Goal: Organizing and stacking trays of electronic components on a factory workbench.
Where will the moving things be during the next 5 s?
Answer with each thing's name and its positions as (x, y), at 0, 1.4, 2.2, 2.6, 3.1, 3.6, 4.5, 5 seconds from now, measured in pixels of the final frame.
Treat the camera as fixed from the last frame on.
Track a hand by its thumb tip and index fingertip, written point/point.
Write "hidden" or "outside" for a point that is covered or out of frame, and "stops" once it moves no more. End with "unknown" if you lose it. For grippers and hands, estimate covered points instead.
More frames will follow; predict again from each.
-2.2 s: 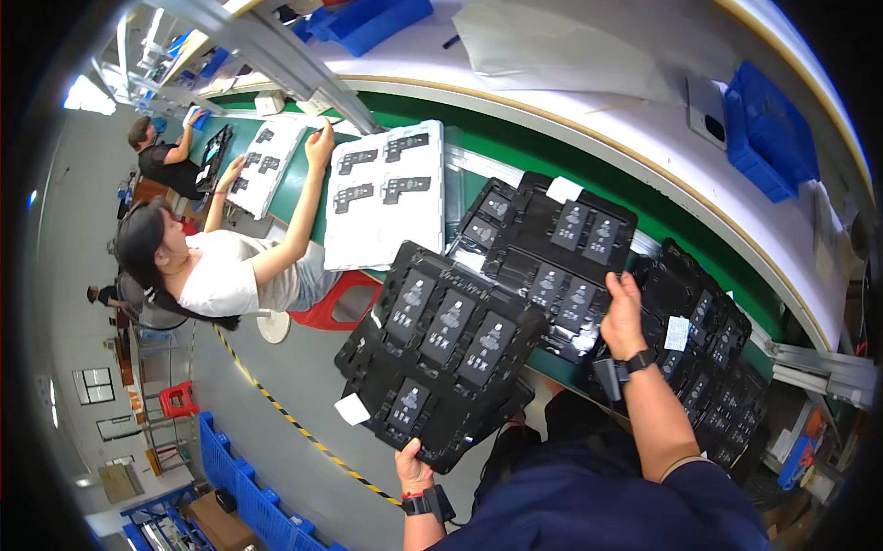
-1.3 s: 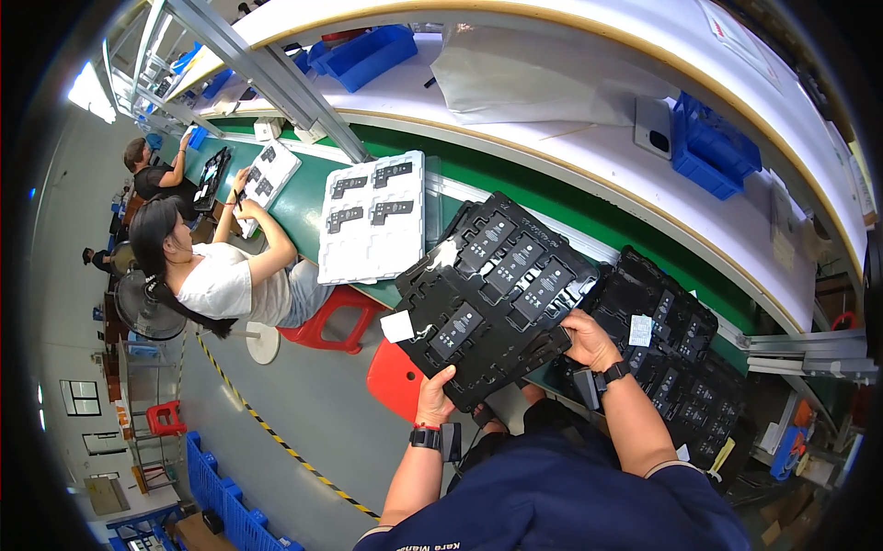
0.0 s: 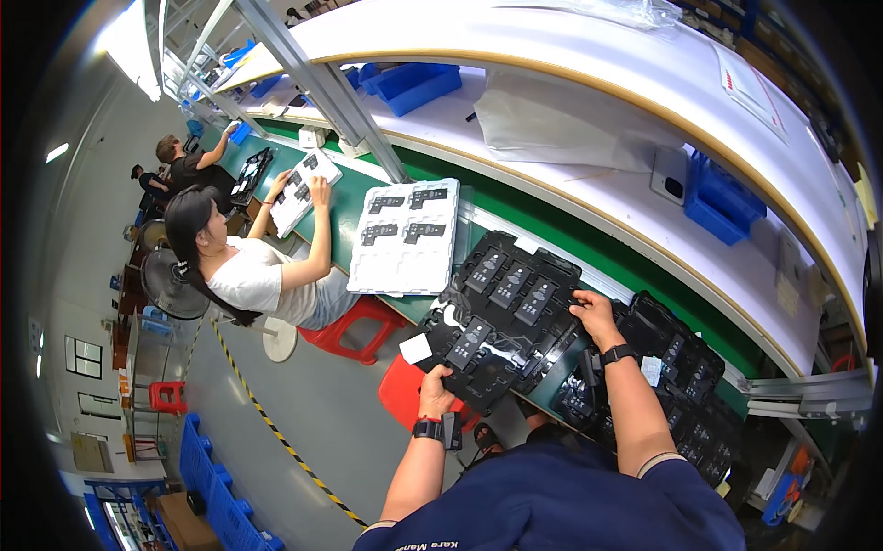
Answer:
black tray with four batteries and corner label: (497, 320) (429, 367) (474, 357) (486, 346) (486, 359) (433, 402) (421, 408) (414, 411)
black battery tray bundle with two white labels: hidden (528, 296) (528, 296) (528, 296) (536, 286) (514, 318) (506, 315) (495, 315)
left hand: (449, 372)/(453, 357) (412, 441)/(413, 417) (440, 411)/(450, 396) (437, 409)/(445, 402) (441, 414)/(448, 398) (407, 464)/(413, 448) (405, 472)/(408, 456) (397, 472)/(403, 456)
right hand: (569, 311)/(573, 292) (501, 323)/(505, 294) (544, 388)/(552, 362) (555, 362)/(562, 342) (576, 288)/(592, 283) (561, 291)/(579, 287) (559, 309)/(558, 303) (548, 304)/(538, 298)

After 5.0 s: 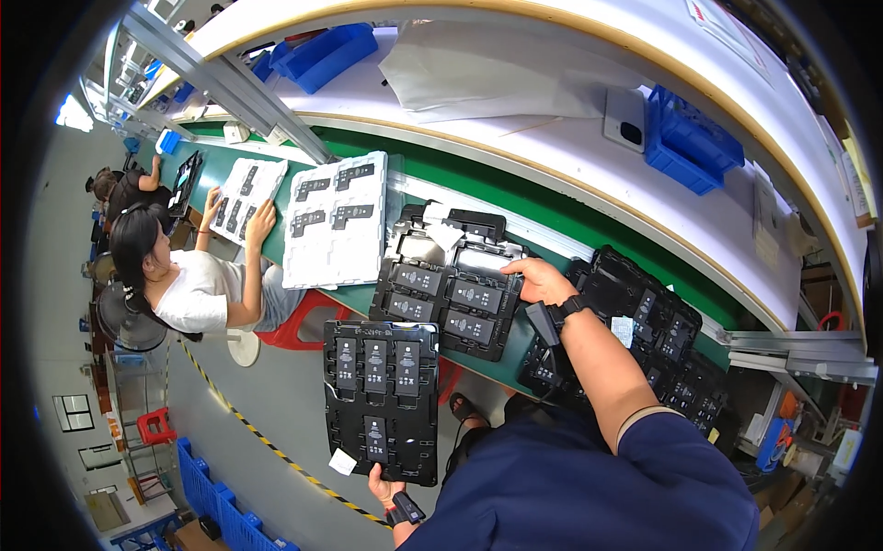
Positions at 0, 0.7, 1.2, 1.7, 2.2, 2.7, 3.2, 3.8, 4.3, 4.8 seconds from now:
black tray with four batteries and corner label: (381, 399) (385, 386) (381, 386) (366, 374) (408, 331) (459, 279) (473, 267) (464, 257) (461, 255) (471, 267)
black battery tray bundle with two white labels: (448, 287) (451, 289) (462, 289) (553, 320) (562, 346) (620, 362) (633, 352) (649, 349) stops
black tray stack with five batteries on top: (697, 393) (697, 393) (697, 393) (697, 393) (697, 393) (697, 393) (697, 393) (679, 411) (672, 428) (703, 466)
left hand: (376, 466)/(378, 448) (381, 451)/(383, 434) (378, 453)/(378, 436) (362, 447)/(361, 428) unknown
right hand: (503, 271)/(491, 265) (494, 267)/(493, 258) (506, 272)/(502, 264) (628, 308)/(623, 298) (632, 351)/(624, 343) (669, 382)/(661, 372) (658, 358)/(658, 355) (673, 444)/(666, 447) (664, 466)/(657, 469) (695, 502)/(686, 495)

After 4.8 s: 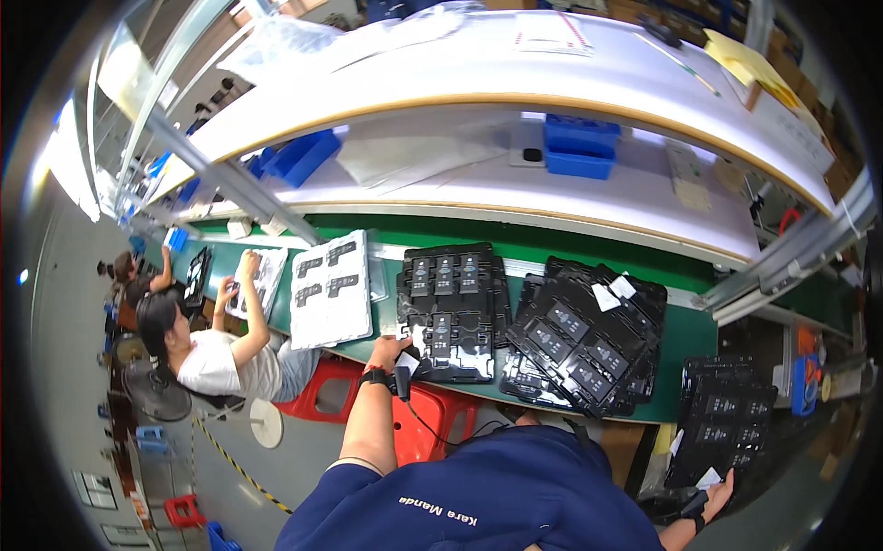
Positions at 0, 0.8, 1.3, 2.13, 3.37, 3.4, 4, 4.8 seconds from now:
black tray with four batteries and corner label: (447, 311) (425, 333) hidden hidden hidden hidden hidden hidden
black tray stack with five batteries on top: (723, 427) (504, 339) (435, 347) (428, 360) outside outside outside (216, 541)
left hand: (413, 338)/(400, 337) (425, 380)/(424, 380) (407, 367)/(416, 362) (410, 373)/(419, 379) outside outside outside outside/(250, 550)
right hand: (733, 468)/(721, 466) (585, 308)/(581, 289) (489, 304)/(492, 291) (473, 311)/(474, 318) (361, 501)/(365, 492) (357, 507)/(361, 497) (291, 539)/(298, 528) (220, 511)/(228, 501)

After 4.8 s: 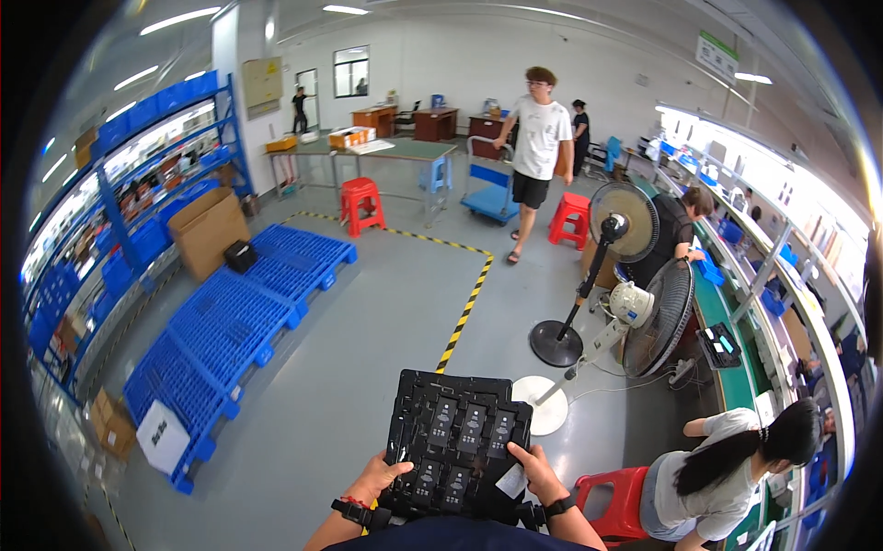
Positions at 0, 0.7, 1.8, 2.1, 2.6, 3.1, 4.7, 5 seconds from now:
black tray stack with five batteries on top: (457, 448) (524, 343) (530, 251) (524, 239) (518, 210) (519, 189) (537, 157) (545, 155)
left hand: (412, 467)/(410, 458) (486, 346)/(482, 346) (506, 249)/(499, 257) (506, 239)/(498, 245) (501, 209)/(497, 212) (503, 188)/(499, 194) (524, 154)/(524, 159) (533, 151)/(532, 157)
right hand: (511, 448)/(519, 453) (563, 346)/(565, 355) (557, 252)/(560, 262) (551, 240)/(553, 248) (542, 210)/(543, 217) (539, 187)/(542, 195) (551, 156)/(553, 164) (558, 154)/(560, 161)

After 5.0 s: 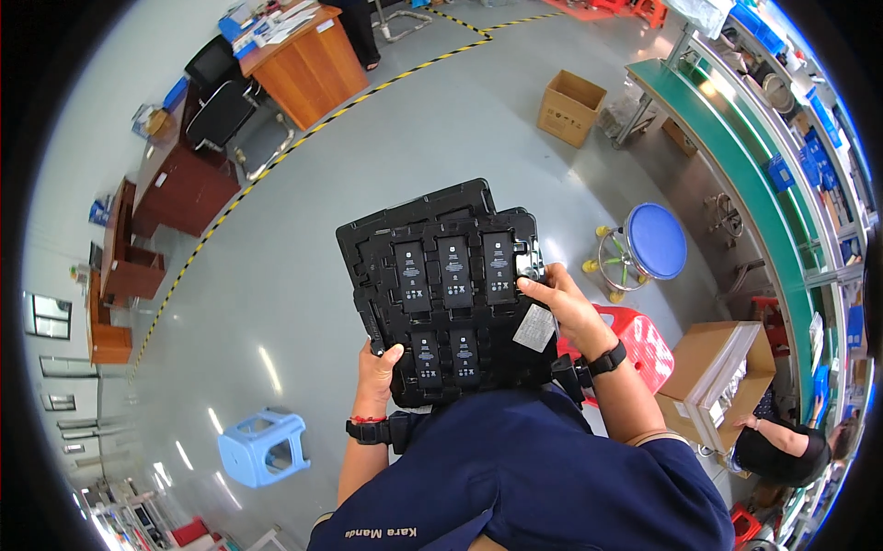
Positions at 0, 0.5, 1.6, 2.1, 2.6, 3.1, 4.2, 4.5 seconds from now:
black tray stack with five batteries on top: (448, 300) (420, 135) (504, 3) outside outside outside (676, 2) (690, 12)
left hand: (400, 348)/(400, 329) (380, 200)/(385, 198) (470, 42)/(470, 51) (502, 14)/(502, 18) (526, 3)/(522, 6) outside/(563, 0) (658, 10)/(653, 11) (675, 22)/(673, 26)
right hand: (521, 281)/(531, 280) (498, 171)/(507, 182) (543, 45)/(549, 58) (562, 28)/(563, 38) (579, 8)/(581, 18) (607, 5)/(609, 17) (679, 32)/(678, 45) (692, 37)/(689, 49)

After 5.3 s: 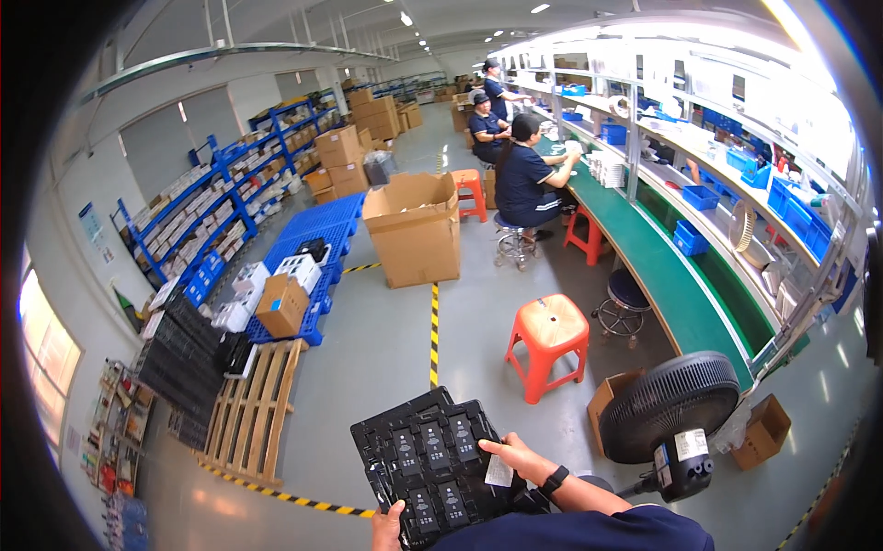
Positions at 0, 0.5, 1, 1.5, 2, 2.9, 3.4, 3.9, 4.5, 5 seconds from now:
black tray stack with five batteries on top: (435, 471) (460, 367) (530, 332) (641, 327) (694, 335) (700, 333) (700, 333) (700, 333) (700, 333) hidden
black pedestal fan: (669, 410) (669, 410) (669, 410) (669, 410) (669, 410) (714, 421) (688, 466) (688, 469) (691, 460) hidden
left hand: (402, 507)/(398, 499) (422, 383)/(424, 384) (498, 330)/(499, 335) (621, 315)/(616, 320) (671, 316)/(663, 321) (601, 319)/(594, 322) (578, 323)/(572, 327) (557, 324)/(550, 328) (533, 342)/(524, 346) (464, 340)/(457, 351)
right hand: (483, 441)/(498, 446) (510, 367)/(518, 378) (572, 349)/(567, 360) (669, 363)/(661, 367) (712, 354)/(704, 360) (695, 387)/(718, 397) (669, 478)/(694, 513) (666, 494)/(706, 518) (685, 491)/(717, 511) (636, 285)/(643, 288)

